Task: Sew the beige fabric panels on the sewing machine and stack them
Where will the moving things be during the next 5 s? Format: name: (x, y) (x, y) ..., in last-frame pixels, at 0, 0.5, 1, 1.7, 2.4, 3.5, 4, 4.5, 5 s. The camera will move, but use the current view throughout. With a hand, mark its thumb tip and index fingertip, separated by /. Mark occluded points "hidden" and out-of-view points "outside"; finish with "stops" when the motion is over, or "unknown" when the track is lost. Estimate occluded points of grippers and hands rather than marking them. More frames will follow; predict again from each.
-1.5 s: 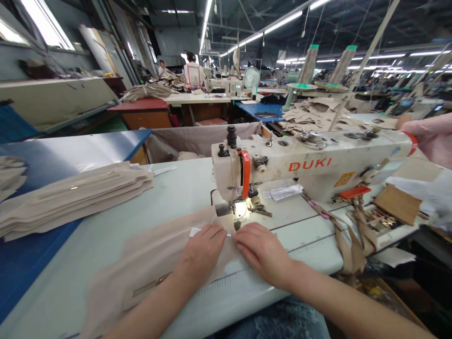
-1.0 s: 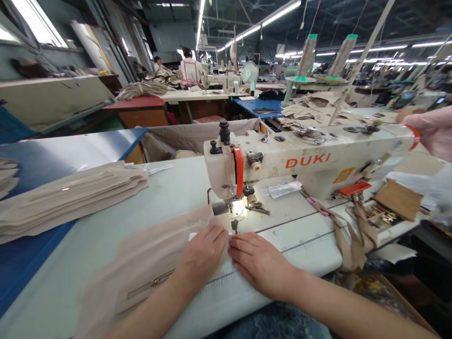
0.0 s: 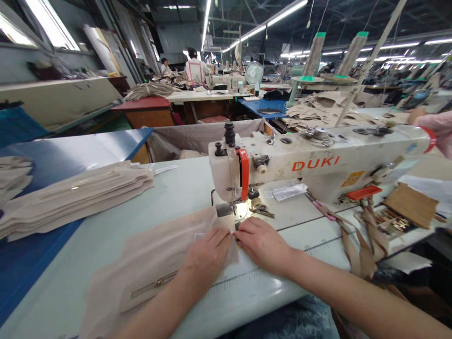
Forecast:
beige zippered fabric panel: (160, 266) (166, 251) (171, 245) (171, 242) (137, 286) (81, 186) stops
white satin label: (214, 236) (216, 220) (219, 218) (217, 214) (195, 246) hidden hidden hidden hidden
left hand: (225, 244)/(234, 238) (228, 231)/(235, 220) (231, 228)/(236, 218) (230, 225)/(235, 214) (186, 278)/(173, 237) (27, 236)/(6, 212) outside (48, 285)/(71, 283) (198, 251)/(205, 241)
right hand: (238, 242)/(235, 241) (238, 224)/(237, 226) (239, 221)/(239, 224) (239, 220)/(240, 223) (241, 229)/(237, 231) (242, 242)/(236, 235) (242, 243)/(238, 234) (240, 233)/(236, 232) (285, 202)/(281, 202)

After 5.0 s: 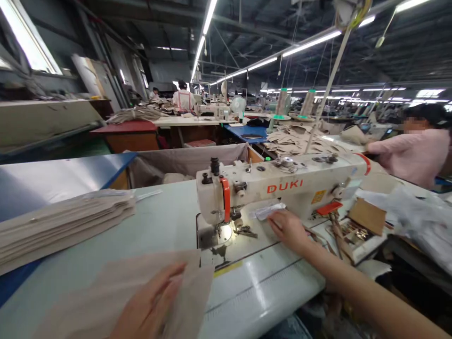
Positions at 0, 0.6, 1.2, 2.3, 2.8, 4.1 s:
beige zippered fabric panel: (131, 301) (133, 292) (127, 302) (120, 306) (123, 306) (132, 295)
white satin label: hidden hidden (238, 249) (205, 257) (192, 260) (195, 258)
left hand: (181, 283)/(189, 271) (196, 265)/(197, 244) (218, 272)/(217, 251) (196, 275)/(209, 266) (197, 261)/(206, 264) (198, 263)/(209, 263)
right hand: (267, 222)/(264, 223) (271, 211)/(270, 213) (244, 243)/(243, 248) unknown

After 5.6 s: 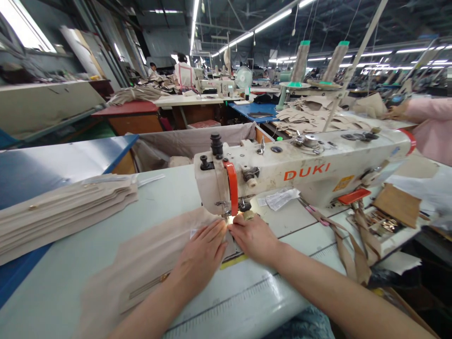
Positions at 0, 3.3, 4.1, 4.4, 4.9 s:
beige zippered fabric panel: (152, 268) (44, 207) stops
left hand: (225, 243)/(230, 228) (90, 255)/(92, 235) (97, 270)/(97, 257) (99, 278)/(100, 264) outside
right hand: (231, 233)/(233, 236) (232, 279)/(222, 271) (226, 292)/(215, 268) (233, 287)/(220, 274) (234, 293)/(224, 277)

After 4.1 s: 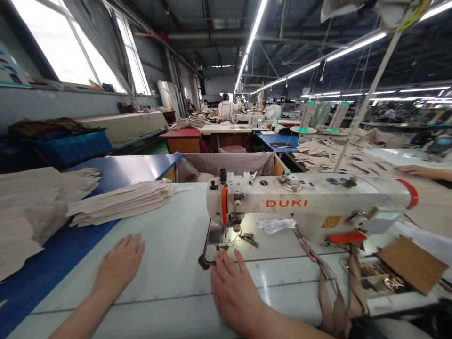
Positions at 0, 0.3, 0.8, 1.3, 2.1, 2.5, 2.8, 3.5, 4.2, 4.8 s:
beige zippered fabric panel: (14, 235) (14, 235) (14, 235) outside (148, 264) (155, 266) (158, 262) (157, 262) stops
white satin label: hidden hidden hidden hidden hidden hidden hidden (270, 223) (207, 263) (202, 250)
left hand: (139, 245)/(140, 237) (138, 250)/(140, 242) (1, 285)/outside outside (180, 286)/(190, 261) (199, 273)/(205, 249) (201, 266)/(208, 245) (202, 263)/(209, 243) (202, 260)/(206, 253) (204, 263)/(216, 257)
right hand: (211, 290)/(209, 269) (218, 289)/(211, 275) (218, 294)/(213, 279) (216, 296)/(212, 280) (254, 247)/(248, 246) (276, 228)/(276, 226) (277, 226)/(276, 228) (275, 227)/(273, 231) (215, 256)/(217, 254) (211, 244)/(212, 252)

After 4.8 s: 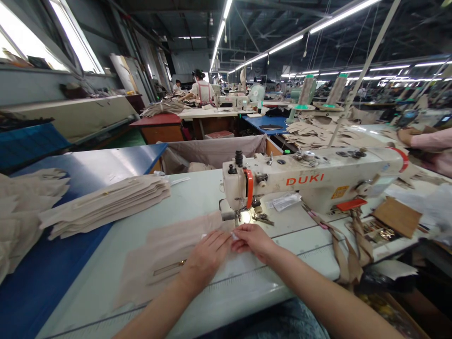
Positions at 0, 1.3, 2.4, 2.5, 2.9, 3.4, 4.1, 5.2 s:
beige zippered fabric panel: (174, 257) (176, 255) (178, 255) (178, 255) (178, 255) (183, 251) (186, 245) (188, 240)
white satin label: (220, 236) (220, 233) (220, 232) (219, 230) (220, 229) (224, 226) (223, 224) (225, 220)
left hand: (227, 248)/(236, 240) (227, 237)/(232, 238) (227, 237)/(235, 236) (227, 238)/(235, 237) (228, 232)/(236, 224) (234, 229)/(239, 219) (233, 234)/(240, 226) (234, 227)/(239, 221)
right hand: (228, 230)/(230, 237) (235, 266)/(229, 253) (238, 248)/(233, 241) (237, 246)/(232, 239) (235, 243)/(232, 241) (241, 238)/(241, 240) (241, 233)/(240, 234) (243, 231)/(240, 232)

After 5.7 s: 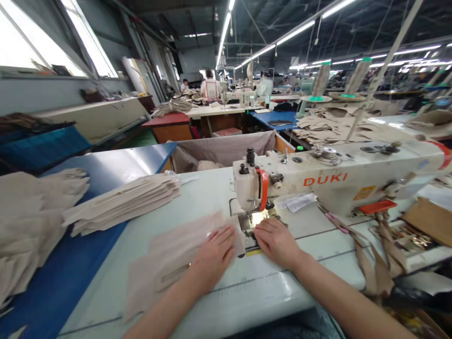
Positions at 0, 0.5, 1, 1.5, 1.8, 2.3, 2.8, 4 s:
beige zippered fabric panel: (184, 259) (158, 321) (103, 193) (121, 196) stops
beige zippered fabric panel: (11, 259) (11, 259) (11, 259) (11, 259) outside outside outside (181, 257)
white satin label: (225, 235) (215, 287) hidden hidden hidden hidden hidden hidden
left hand: (232, 245)/(238, 230) (159, 337)/(184, 302) (131, 193)/(125, 185) outside outside outside (107, 291)/(123, 277) (228, 251)/(232, 231)
right hand: (255, 234)/(252, 237) (256, 242)/(251, 244) (255, 246)/(251, 242) (255, 250)/(252, 243) (255, 252)/(253, 243) (255, 251)/(253, 242) (255, 244)/(251, 243) (299, 201)/(298, 203)

